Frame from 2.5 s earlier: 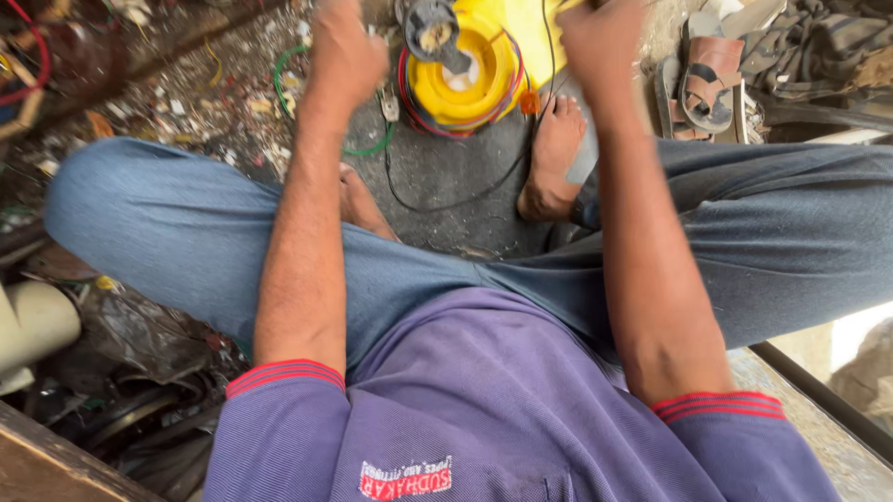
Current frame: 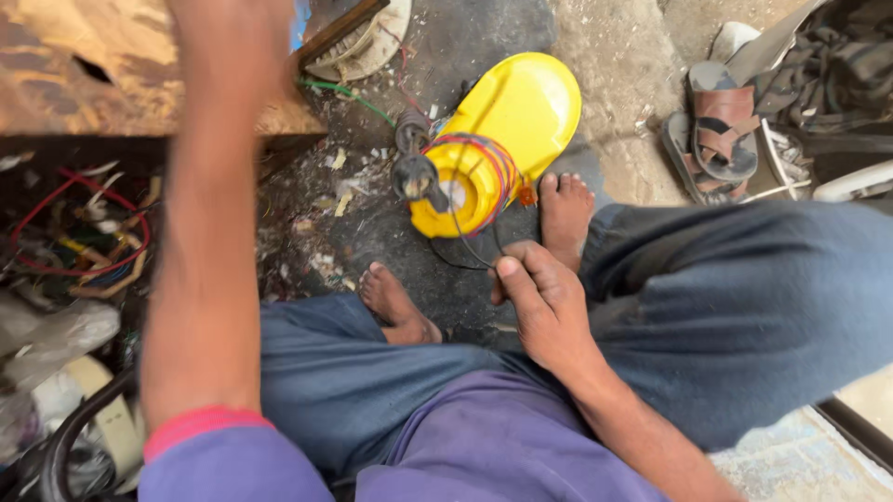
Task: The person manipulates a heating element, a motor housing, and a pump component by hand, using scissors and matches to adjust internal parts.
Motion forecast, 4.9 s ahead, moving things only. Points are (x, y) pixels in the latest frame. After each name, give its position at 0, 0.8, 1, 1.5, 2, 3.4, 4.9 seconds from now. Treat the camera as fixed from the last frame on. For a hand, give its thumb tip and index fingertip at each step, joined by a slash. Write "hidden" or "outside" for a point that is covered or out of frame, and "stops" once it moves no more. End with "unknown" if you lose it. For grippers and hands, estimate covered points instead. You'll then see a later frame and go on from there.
black test lead wire: (481, 259) (404, 314) (457, 319) (456, 268) (438, 243) (450, 231) (433, 234)
test lead wire with bare probe tip: hidden (391, 298) (370, 272) (390, 272) (382, 230) (378, 219) (373, 202)
left hand: outside (389, 309)/(388, 291) (368, 298)/(379, 287) (386, 284)/(378, 271) (376, 240)/(370, 231) (373, 225)/(369, 218) (368, 209)/(370, 215)
right hand: (504, 262)/(496, 274) (413, 322)/(402, 313) (471, 288)/(459, 302) (460, 281)/(459, 287) (443, 251)/(453, 246) (454, 236)/(460, 232) (441, 243)/(449, 232)

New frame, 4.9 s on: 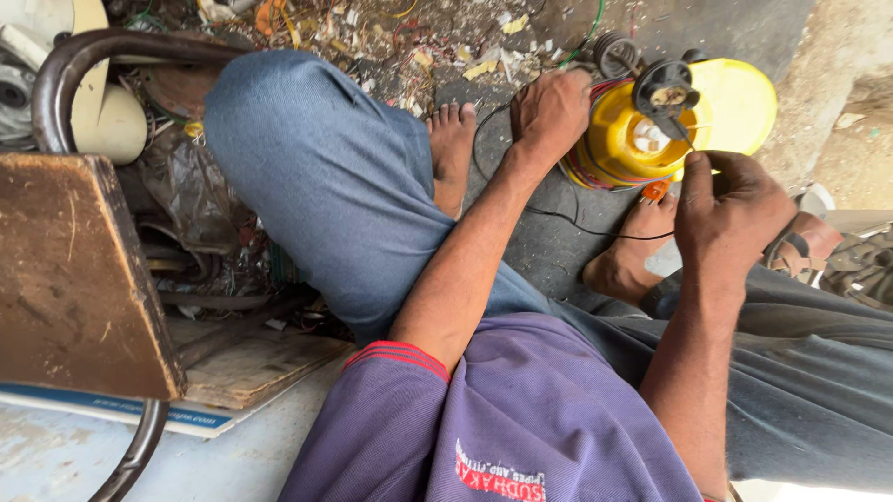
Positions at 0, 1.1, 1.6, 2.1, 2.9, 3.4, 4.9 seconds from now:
test lead wire with bare probe tip: (597, 81) (652, 100) (656, 102) (654, 104) (649, 109) (650, 109) (602, 86)
left hand: (587, 83)/(580, 91) (641, 103)/(648, 94) (646, 104)/(648, 99) (644, 105)/(649, 101) (638, 108)/(638, 108) (641, 107)/(643, 106) (588, 90)/(588, 84)

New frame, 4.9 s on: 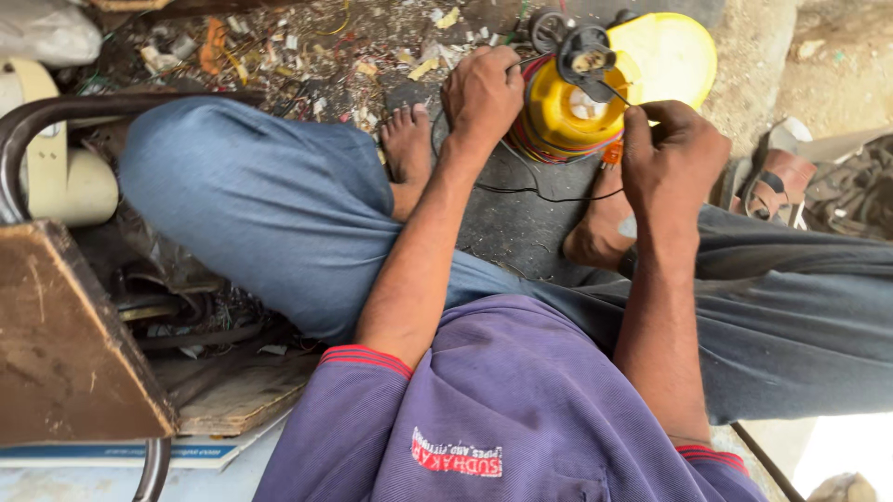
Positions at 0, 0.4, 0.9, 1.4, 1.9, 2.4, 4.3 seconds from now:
black test lead wire: (627, 103) (621, 107) (622, 96) (611, 89) (607, 90) (620, 105) hidden
test lead wire with bare probe tip: (527, 61) (520, 63) (527, 60) (525, 69) (523, 65) (551, 65) hidden
left hand: (514, 68)/(513, 62) (508, 63)/(507, 62) (512, 66)/(511, 67) (516, 72)/(517, 66) (514, 65)/(514, 61) (538, 69)/(536, 64) unknown
right hand: (633, 110)/(639, 110) (627, 126)/(628, 118) (624, 118)/(622, 115) (614, 107)/(610, 105) (607, 107)/(605, 109) (628, 108)/(634, 112) (637, 120)/(641, 125)

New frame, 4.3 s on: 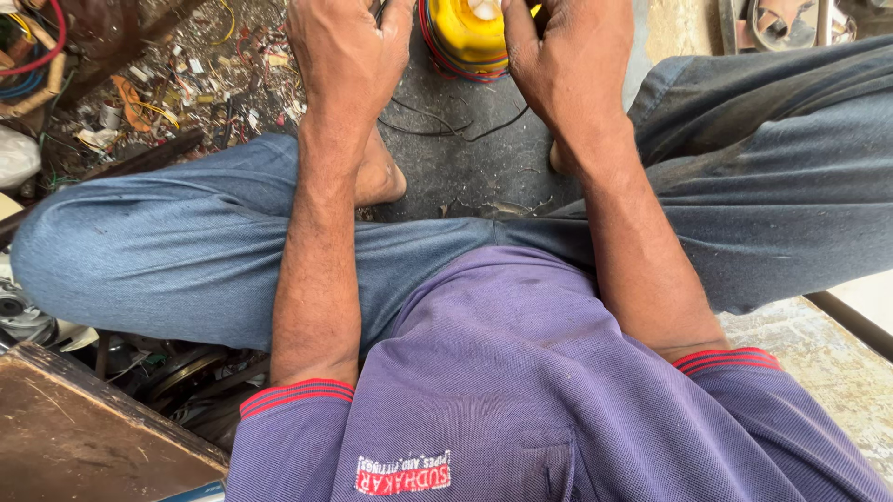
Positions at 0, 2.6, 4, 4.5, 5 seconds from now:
coiled heating element with black round cap: outside outside (561, 116) (543, 119) (549, 130)
right hand: outside/(522, 0) (503, 110)/(502, 105) (605, 129)/(566, 56) (581, 124)/(570, 29) (557, 157)/(591, 15)

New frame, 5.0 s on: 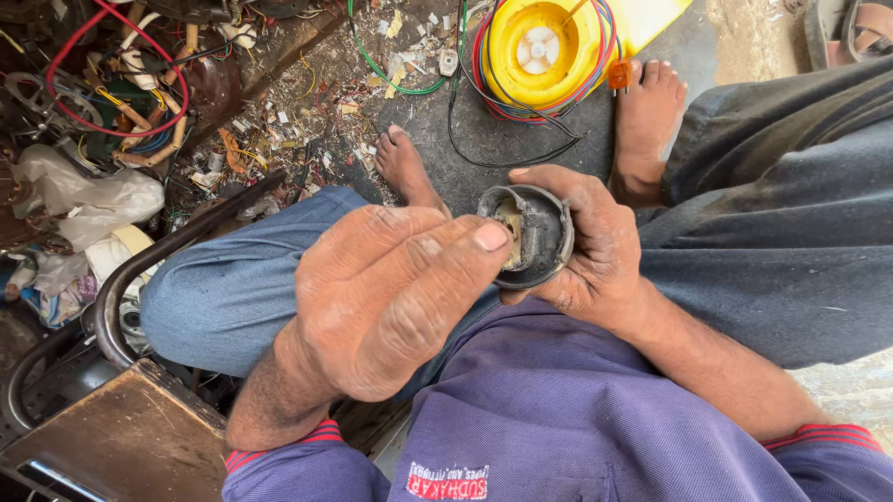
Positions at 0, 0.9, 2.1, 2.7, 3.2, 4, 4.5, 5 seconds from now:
coiled heating element with black round cap: (525, 237) (522, 233) (534, 251) (507, 260) (484, 230) (486, 224) (494, 226) (487, 229)
left hand: (497, 276)/(490, 236) (500, 280)/(502, 275) (515, 331)/(477, 188) (544, 321)/(445, 196) (529, 267)/(478, 190) (527, 264)/(489, 188) (527, 265)/(489, 187) (528, 274)/(482, 195)
right hand: (499, 305)/(526, 179) (500, 293)/(520, 180) (597, 276)/(495, 230) (572, 262)/(499, 213) (548, 252)/(564, 220) (527, 246)/(544, 225) (533, 240)/(546, 228) (568, 225)/(588, 196)

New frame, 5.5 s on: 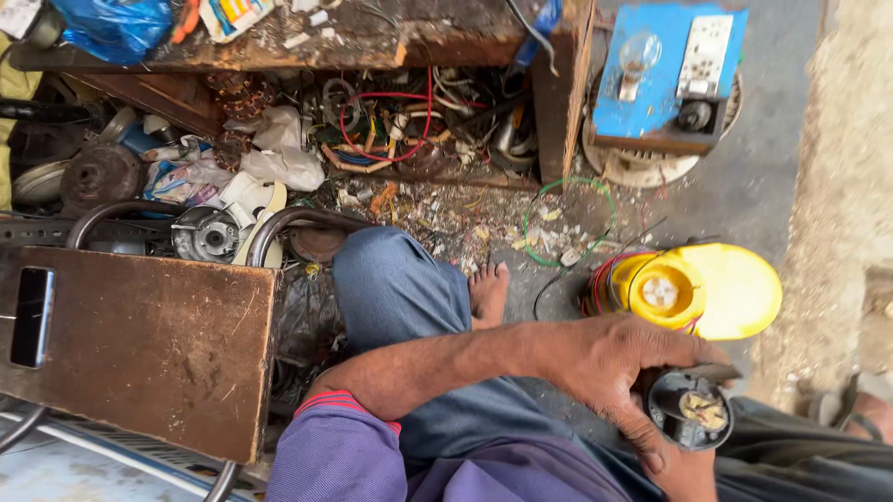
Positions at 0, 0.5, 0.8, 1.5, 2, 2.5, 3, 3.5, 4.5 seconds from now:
coiled heating element with black round cap: (687, 409) (688, 403) (684, 403) (681, 412) (651, 403) (696, 402) (720, 397) (703, 385) (686, 405)
orange and yellow matchbox: hidden hidden outside outside (638, 338) (680, 365) (689, 376) (717, 372) (708, 367)
left hand: (657, 470)/(721, 384) (623, 398)/(668, 325) (428, 95)/(442, 103) outside (620, 359)/(627, 311) (631, 379)/(661, 375) (647, 413)/(666, 392) (639, 389)/(673, 387) (646, 398)/(650, 381)
right hand: (625, 423)/(643, 392) (643, 387)/(650, 375) (642, 384)/(647, 376) (626, 370)/(638, 377) (608, 378)/(632, 357) (660, 380)/(651, 364) (685, 383)/(681, 356) (681, 367)/(665, 340) (653, 389)/(657, 340)

